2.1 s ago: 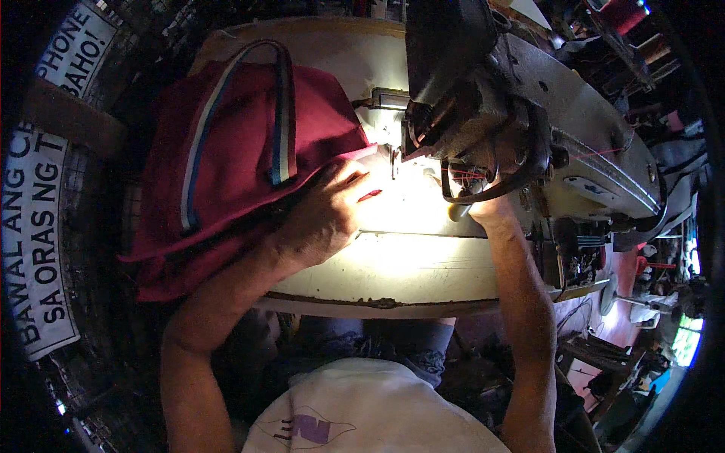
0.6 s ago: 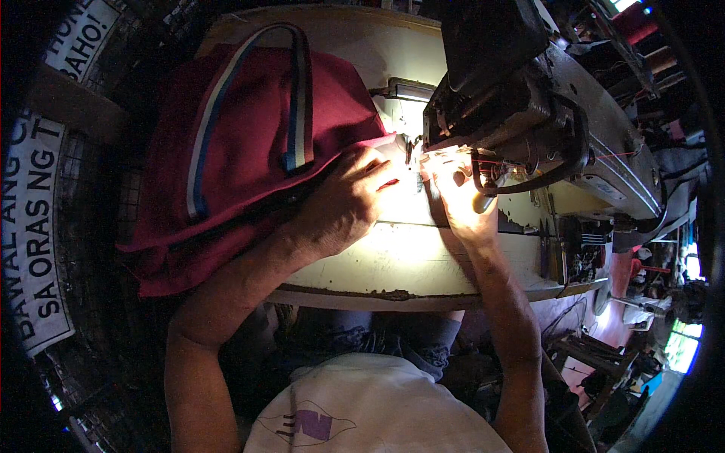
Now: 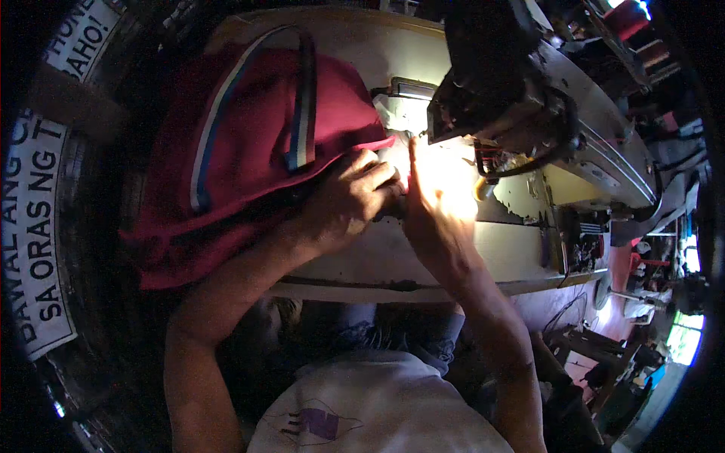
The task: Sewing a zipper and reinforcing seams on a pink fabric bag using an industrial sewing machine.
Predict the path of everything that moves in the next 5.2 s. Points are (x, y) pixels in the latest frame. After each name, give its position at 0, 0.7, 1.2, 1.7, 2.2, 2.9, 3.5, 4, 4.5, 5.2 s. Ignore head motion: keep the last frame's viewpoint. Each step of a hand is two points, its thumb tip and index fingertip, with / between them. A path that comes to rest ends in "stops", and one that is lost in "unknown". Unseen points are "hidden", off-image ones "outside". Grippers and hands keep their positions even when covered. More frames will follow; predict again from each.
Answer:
pink fabric bag with striped handles: (252, 161) (249, 157) (257, 151) (264, 140) (265, 135) (267, 135) (271, 127) (282, 126) (277, 128) (274, 143)
left hand: (386, 205)/(400, 188) (371, 206)/(392, 187) (380, 198)/(401, 183) (391, 183)/(407, 173) (394, 185)/(411, 173) (393, 184)/(410, 174) (393, 185)/(409, 175) (397, 184)/(410, 173) (379, 165)/(401, 163) (389, 163)/(401, 152)
right hand: (408, 189)/(414, 147) (468, 194)/(474, 181) (430, 185)/(424, 173) (450, 174)/(450, 158) (448, 185)/(453, 171) (443, 173)/(444, 156) (450, 180)/(452, 163) (447, 176)/(447, 162) (435, 179)/(445, 138) (440, 167)/(441, 157)

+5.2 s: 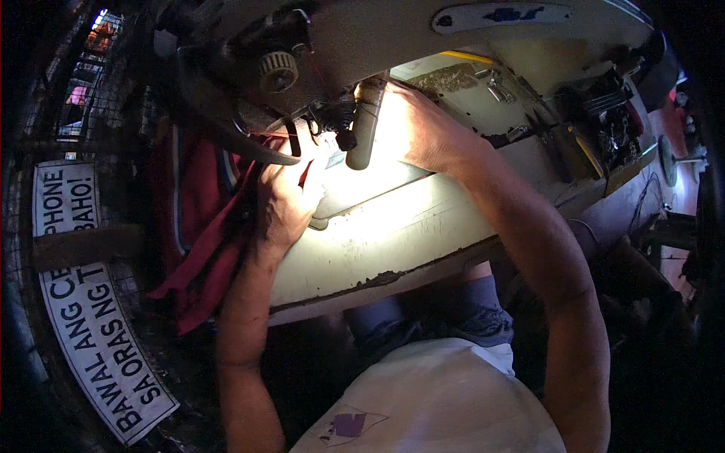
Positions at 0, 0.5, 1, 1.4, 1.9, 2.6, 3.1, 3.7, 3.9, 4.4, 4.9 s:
pink fabric bag with striped handles: (204, 215) (202, 219) (207, 207) (210, 204) (213, 204) (210, 200) (206, 203) stops
left hand: (317, 164)/(320, 148) (319, 166)/(320, 154) (324, 165)/(325, 153) (331, 168)/(334, 159) (330, 172)/(333, 164) (330, 180)/(339, 162) (333, 181)/(338, 166) (331, 177)/(336, 165) (332, 176)/(335, 164) stops
right hand: (361, 138)/(359, 127) (359, 132)/(352, 124) (379, 140)/(364, 107) (397, 148)/(395, 144) (399, 142)/(394, 135) (386, 145)/(372, 130) (379, 144)/(373, 131) (379, 140)/(372, 125) (464, 133)/(450, 108) (566, 132)/(594, 105) (569, 136)/(589, 110)

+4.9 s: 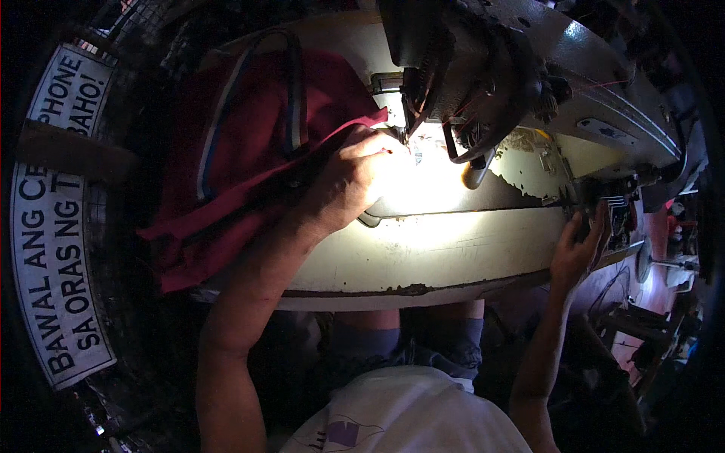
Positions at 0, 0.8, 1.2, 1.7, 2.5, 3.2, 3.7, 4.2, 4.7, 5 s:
pink fabric bag with striped handles: (249, 159) (250, 162) (250, 156) (250, 152) (250, 151) (249, 154) (249, 148) (219, 158) (216, 197) (216, 200)
thread snips with purple handle: (566, 205) (566, 205) (566, 205) (566, 205) (566, 205) (566, 205) (566, 205) (566, 205) (508, 229) (473, 242)
sewing machine handwheel: (677, 172) (677, 172) (677, 172) (677, 172) (677, 172) (677, 172) (677, 160) (673, 153) (680, 165) (680, 165)
left hand: (393, 178)/(406, 166) (393, 181)/(405, 171) (396, 176)/(402, 164) (396, 172)/(403, 160) (393, 161)/(389, 161) (397, 151)/(402, 143) (384, 135)/(384, 132) (300, 112)/(297, 109) (315, 158)/(310, 153) (323, 169)/(319, 165)
right hand: (583, 215)/(605, 201) (583, 216)/(612, 201) (582, 215)/(611, 199) (582, 217)/(610, 200) (582, 219)/(600, 204) (679, 168)/(696, 160) (670, 143)/(675, 132) (667, 131)/(673, 113) (570, 217)/(578, 196) (482, 248)/(485, 213)

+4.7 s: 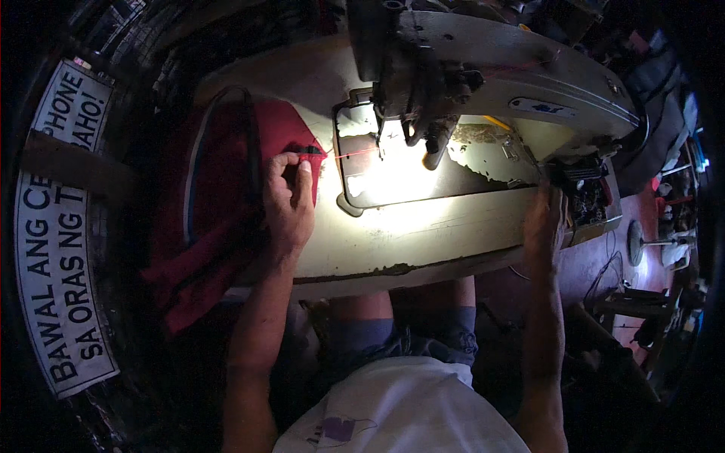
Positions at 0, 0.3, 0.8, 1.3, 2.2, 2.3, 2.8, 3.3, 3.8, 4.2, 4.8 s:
pink fabric bag with striped handles: (221, 198) (222, 201) (220, 199) (256, 204) (272, 203) stops
thread snips with purple handle: (484, 203) (440, 213) (338, 173) (420, 211) (436, 206) (431, 206) (425, 205) (515, 198) (525, 208) stops
left hand: (304, 162)/(300, 158) (312, 171)/(308, 168) (316, 176)/(313, 173) (384, 202)/(379, 192) (405, 185)/(391, 161) (402, 185)/(388, 160) (401, 186)/(388, 165) (373, 171)/(375, 161) (395, 208)/(395, 194) (384, 222)/(390, 204) (398, 230)/(398, 221)
right hand: (541, 198)/(545, 178) (453, 227)/(451, 195) (343, 184)/(352, 179) (403, 212)/(412, 208) (423, 219)/(447, 197) (423, 218)/(442, 202) (416, 211)/(436, 199) (510, 204)/(520, 192) (390, 241)/(403, 216) (414, 235)/(403, 223) (418, 224)/(418, 212)

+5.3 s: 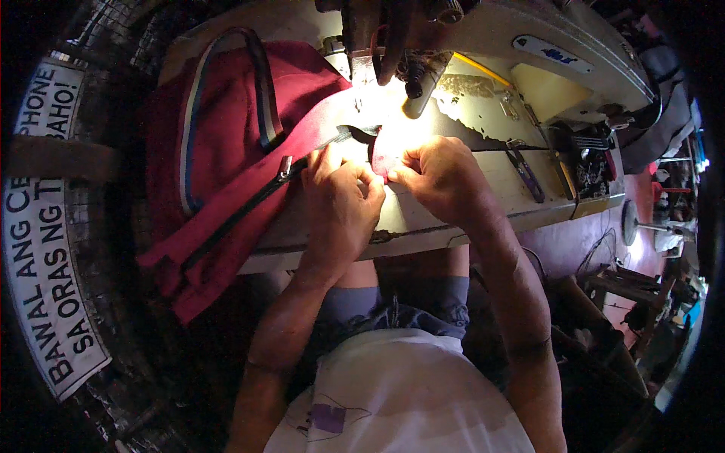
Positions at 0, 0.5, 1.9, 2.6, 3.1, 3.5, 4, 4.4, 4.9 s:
left hand: (378, 181)/(369, 182) (375, 183)/(371, 177) (370, 148)/(364, 125) (380, 150)/(381, 117) (406, 153)/(398, 131) (398, 131)/(398, 108) (397, 150)/(398, 137) (376, 155)/(381, 123) (385, 152)/(386, 139)
right hand: (400, 171)/(421, 176) (405, 170)/(424, 159) (399, 208)/(381, 180) (429, 199)/(429, 182) (421, 138)/(429, 132) (419, 138)/(425, 127) (411, 150)/(416, 146) (412, 172)/(417, 165) (415, 177)/(423, 169)

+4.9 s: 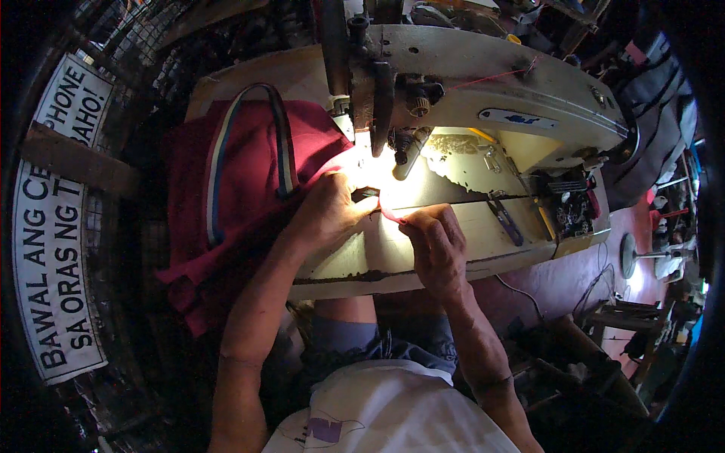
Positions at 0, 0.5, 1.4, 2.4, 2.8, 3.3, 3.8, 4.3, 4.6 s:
left hand: (381, 204)/(382, 193) (386, 214)/(393, 200) (397, 194)/(392, 194) (384, 241)/(387, 222) (384, 246)/(378, 223) (377, 206)/(378, 187) (384, 206)/(379, 182) (390, 202)/(385, 190) (388, 197)/(389, 187)
right hand: (405, 226)/(410, 219) (424, 193)/(430, 188) (422, 185)/(424, 185) (407, 224)/(396, 219) (399, 235)/(394, 232) (397, 203)/(395, 198) (393, 206)/(390, 200) (396, 208)/(391, 192) (394, 208)/(394, 197)

